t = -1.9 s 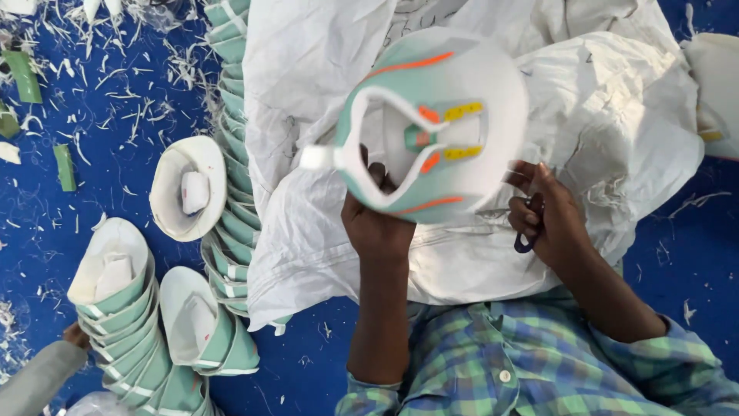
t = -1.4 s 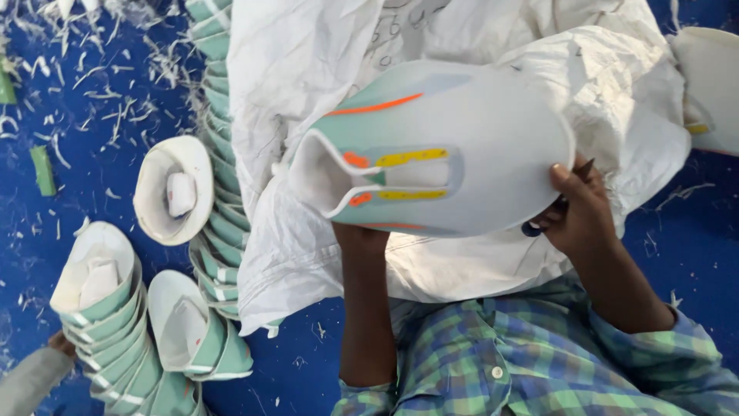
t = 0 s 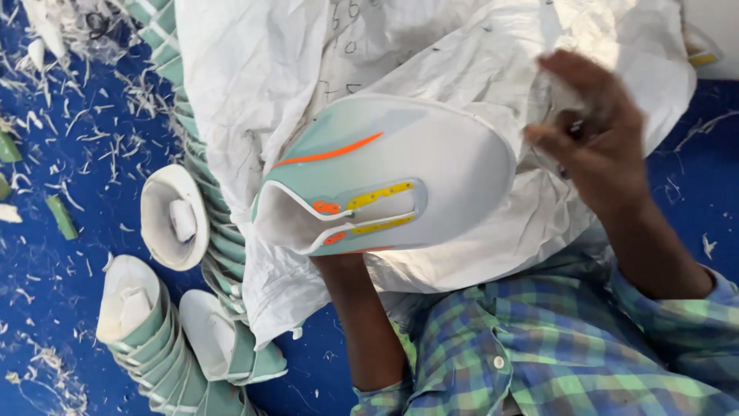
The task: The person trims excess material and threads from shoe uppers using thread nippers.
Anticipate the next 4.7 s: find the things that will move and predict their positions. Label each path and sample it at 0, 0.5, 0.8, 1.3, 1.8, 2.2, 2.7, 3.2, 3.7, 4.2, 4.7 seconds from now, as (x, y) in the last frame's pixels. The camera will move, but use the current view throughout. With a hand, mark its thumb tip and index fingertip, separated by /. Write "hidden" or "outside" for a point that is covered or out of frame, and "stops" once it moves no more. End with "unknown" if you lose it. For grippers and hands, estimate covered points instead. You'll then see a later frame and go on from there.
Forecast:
mint and white shoe upper: (385, 176) (380, 185) (376, 187) (380, 184) (471, 155) (428, 187) (431, 181) stops
dark thread nippers: (575, 136) (574, 132) (572, 122) (536, 172) (497, 235) (546, 173) (478, 185) (466, 208) (468, 191) (455, 206) (445, 207)
left hand: (311, 233)/(307, 205) (316, 234)/(311, 206) (323, 206)/(317, 175) (329, 197)/(319, 168) (412, 210)/(384, 159) (381, 236)/(378, 199) (449, 215)/(431, 194) (426, 191)/(422, 193) (446, 212)/(432, 190) (430, 190)/(424, 192) (431, 191)/(425, 194)
right hand: (532, 127)/(556, 69) (537, 125)/(536, 106) (524, 123)/(525, 109) (506, 174)/(494, 144) (445, 283)/(426, 267) (498, 170)/(503, 160) (469, 197)/(462, 159) (466, 222)/(457, 196) (468, 206)/(463, 182) (456, 217)/(449, 194) (460, 216)/(442, 200)

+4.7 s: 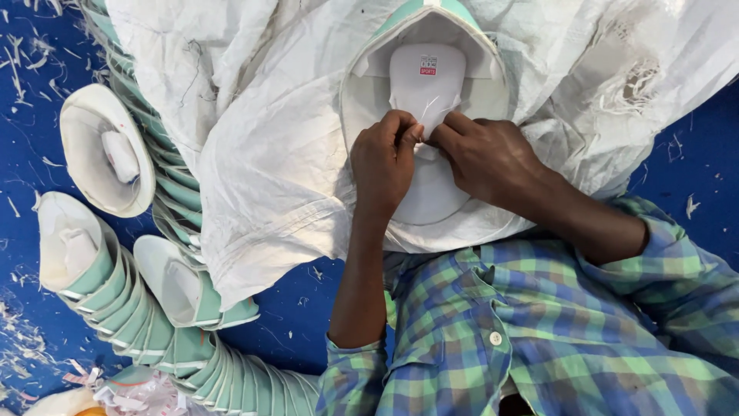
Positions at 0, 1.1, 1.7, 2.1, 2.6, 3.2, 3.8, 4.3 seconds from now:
mint and white shoe upper: (426, 106) (437, 106) (437, 106) (437, 106) (436, 102) (329, 151) (332, 168) (361, 165)
dark thread nippers: (436, 143) (429, 138) (429, 139) (450, 128) (533, 44) (582, 129) hidden hidden
left hand: (420, 124)/(413, 127) (123, 240)/(127, 232) (164, 147)/(75, 146) (219, 101)/(196, 85) (229, 116)/(195, 95) (277, 200)/(228, 130) (149, 230)/(159, 159) (166, 200)/(181, 134)
right hand: (453, 155)/(433, 134) (439, 149)/(436, 135) (438, 151)/(437, 133) (451, 141)/(452, 112) (499, 50)/(510, 19) (506, 110)/(528, 104) (683, 11)/outside (638, 23)/outside

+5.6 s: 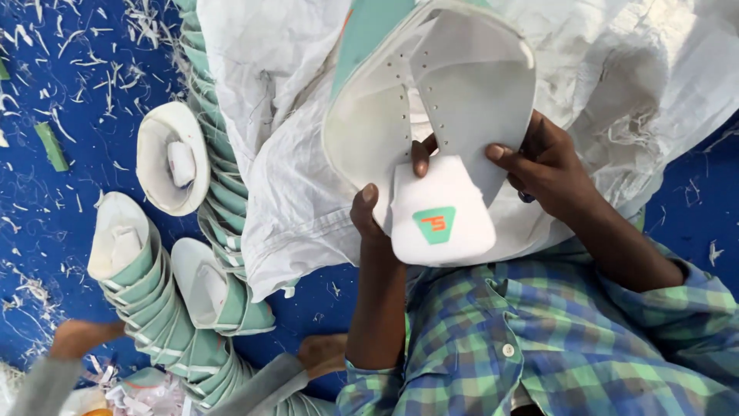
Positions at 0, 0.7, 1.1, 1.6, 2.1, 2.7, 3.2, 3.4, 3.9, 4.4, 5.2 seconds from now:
mint and white shoe upper: (430, 127) (411, 127) (477, 166) (469, 185) (473, 186) (469, 186) (469, 186) (468, 187) (468, 182) (443, 164) outside
dark thread nippers: (525, 191) (555, 152) (539, 155) (513, 155) (509, 175) (488, 187) (484, 187) (511, 169) (518, 183) (556, 152) hidden
left hand: (373, 193)/(403, 135) (377, 192)/(404, 150) (413, 178)/(418, 161) (459, 175)/(451, 144) (450, 184)/(448, 164) (450, 181)/(436, 177) (451, 185)/(440, 181) (451, 187)/(439, 182) (440, 195)/(417, 188) (422, 214)/(413, 222) (443, 186)/(430, 141)
right hand: (496, 150)/(498, 128) (516, 148)/(534, 107) (511, 156)/(510, 146) (489, 163)/(482, 151) (481, 191)/(479, 174) (478, 202)/(466, 167) (473, 197)/(472, 178) (487, 180)/(489, 168) (491, 190)/(485, 173) (521, 151)/(544, 102) outside

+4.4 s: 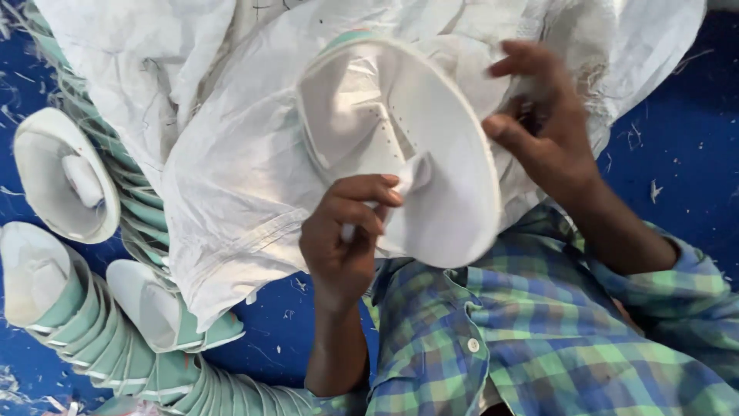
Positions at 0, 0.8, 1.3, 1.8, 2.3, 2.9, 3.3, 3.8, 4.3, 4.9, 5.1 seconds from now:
mint and white shoe upper: (402, 148) outside hidden hidden hidden hidden hidden hidden hidden hidden hidden
dark thread nippers: (529, 118) hidden hidden hidden (409, 182) hidden hidden hidden hidden (461, 23) (485, 58)
mint and white shoe upper: hidden hidden hidden hidden (318, 119) (314, 92) (302, 117) (298, 116) (297, 113) (264, 124) (271, 122)
stack of nested shoe uppers: hidden hidden outside outside (462, 2) outside outside outside (345, 42) stops
left hand: (385, 207)/(374, 221) (400, 181)/(379, 128) (427, 143)/(426, 107) (337, 164)/(331, 84) (312, 175)/(307, 126) (339, 205)/(316, 188) (323, 218)/(306, 172) (333, 210)/(306, 176) (346, 206)/(301, 163) (313, 235)/(281, 198) (309, 230)/(285, 195)
right hand: (491, 120)/(513, 59) outside outside unknown

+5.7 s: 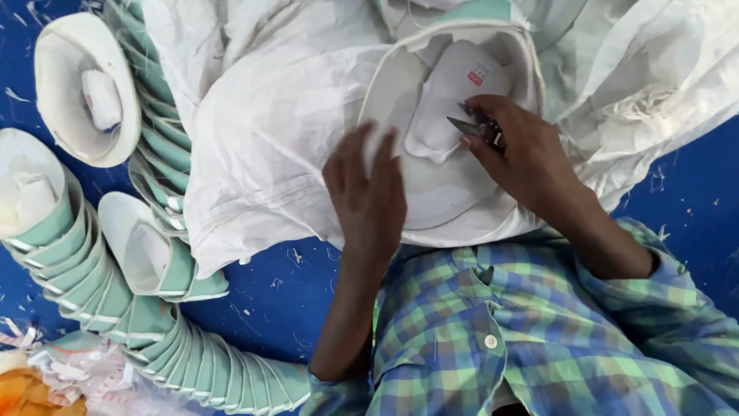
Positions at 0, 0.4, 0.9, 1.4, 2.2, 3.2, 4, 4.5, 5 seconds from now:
dark thread nippers: (479, 127) (485, 138) (455, 149) (455, 146) (440, 145) (652, 169) (507, 108) (496, 145) (457, 158)
mint and white shoe upper: (450, 116) (445, 112) (452, 115) (451, 118) (455, 115) (442, 100) (431, 119) (419, 119) (428, 117)
left hand: (400, 162)/(392, 126) (435, 143)/(432, 137) (435, 141)/(430, 138) (423, 125)/(414, 118) (372, 133)/(370, 130) (484, 189)/(482, 151) (361, 173)/(337, 145) (435, 161)/(429, 135) (442, 161)/(439, 155)
right hand: (469, 142)/(475, 102) (470, 149)/(477, 117) (460, 165)/(457, 152) (453, 162)/(453, 135) (449, 160)/(445, 141) (622, 153)/(644, 119) (489, 134)/(499, 80) (476, 158)/(486, 125) (462, 171)/(459, 158)

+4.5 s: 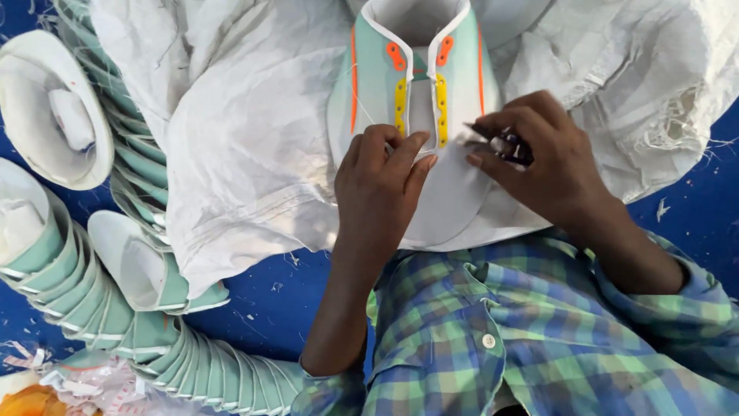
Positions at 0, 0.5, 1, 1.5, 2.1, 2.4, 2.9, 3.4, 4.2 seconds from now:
dark thread nippers: (499, 142) (458, 156) (461, 154) (458, 153) (458, 147) (441, 146) (471, 131) (513, 17) (553, 75)
mint and white shoe upper: (416, 118) (425, 115) (431, 113) stops
left hand: (434, 161)/(427, 133) (441, 161)/(438, 155) (395, 151)/(394, 143) (412, 149)/(407, 143) (412, 145)/(405, 139) (416, 153)/(409, 150) (333, 163)/(332, 156) (418, 95)/(377, 59) (379, 62)/(338, 11)
right hand: (478, 156)/(488, 120) (463, 170)/(460, 157) (458, 169)/(463, 147) (453, 171)/(456, 145) (452, 166)/(461, 141) (444, 162)/(446, 141) (457, 146)/(468, 127) (480, 43)/(502, 18) (529, 73)/(532, 39)

